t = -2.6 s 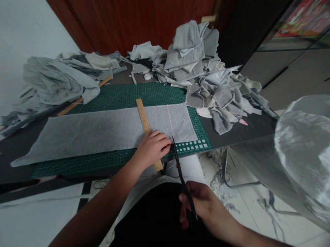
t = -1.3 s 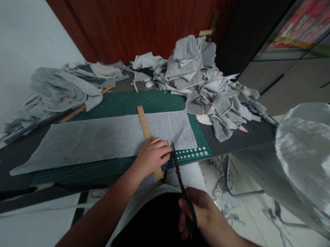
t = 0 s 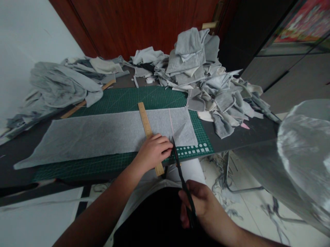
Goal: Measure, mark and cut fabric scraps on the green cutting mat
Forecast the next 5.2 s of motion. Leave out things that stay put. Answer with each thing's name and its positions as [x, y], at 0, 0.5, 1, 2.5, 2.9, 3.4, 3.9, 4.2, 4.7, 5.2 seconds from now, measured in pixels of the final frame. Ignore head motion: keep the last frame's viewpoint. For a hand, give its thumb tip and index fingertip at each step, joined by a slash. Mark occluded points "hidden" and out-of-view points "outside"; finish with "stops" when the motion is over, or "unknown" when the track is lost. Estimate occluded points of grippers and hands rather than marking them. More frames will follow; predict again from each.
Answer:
black scissors: [181, 176] [181, 176] [181, 171] [179, 166] [178, 165] [178, 163] [177, 160] [177, 158] [176, 156] [175, 152]
right hand: [176, 190]/[181, 198] [176, 193]/[183, 198] [176, 182]/[182, 191] [173, 175]/[180, 183] [173, 175]/[179, 182] [172, 173]/[179, 181] [172, 169]/[177, 177] [171, 167]/[177, 174] [170, 165]/[176, 173] [169, 162]/[176, 169]

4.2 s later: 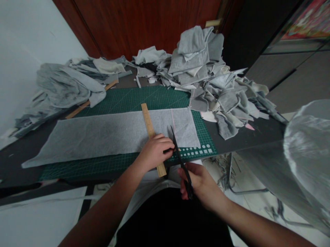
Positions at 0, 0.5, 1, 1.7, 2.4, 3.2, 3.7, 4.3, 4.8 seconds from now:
black scissors: [180, 159] [179, 157] [178, 153] [176, 149] [175, 146] [171, 140] [169, 137] [170, 134] [171, 132]
right hand: [173, 168]/[180, 176] [173, 166]/[179, 174] [172, 163]/[178, 170] [169, 158]/[176, 167] [168, 153]/[175, 161] [167, 146]/[172, 157] [165, 141]/[170, 154] [164, 136]/[169, 151] [164, 131]/[170, 147]

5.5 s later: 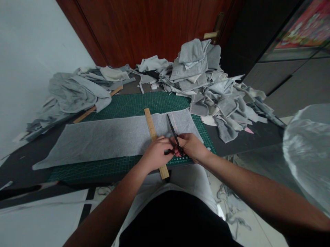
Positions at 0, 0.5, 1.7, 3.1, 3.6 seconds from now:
black scissors: [174, 134] [172, 130] [171, 123] [211, 125] [211, 125]
wooden ruler: [155, 140] [155, 140] [155, 140] [143, 144] [128, 122]
long gray fabric strip: [112, 139] [112, 139] [112, 139] [110, 142] [139, 141]
left hand: [174, 152]/[176, 155] [175, 151]/[174, 155] [175, 152]/[176, 155] [148, 143]/[150, 134] [124, 125]/[129, 121]
right hand: [167, 137]/[175, 146] [166, 131]/[171, 144] [164, 123]/[170, 134] [169, 156]/[164, 146] [199, 149]/[189, 145]

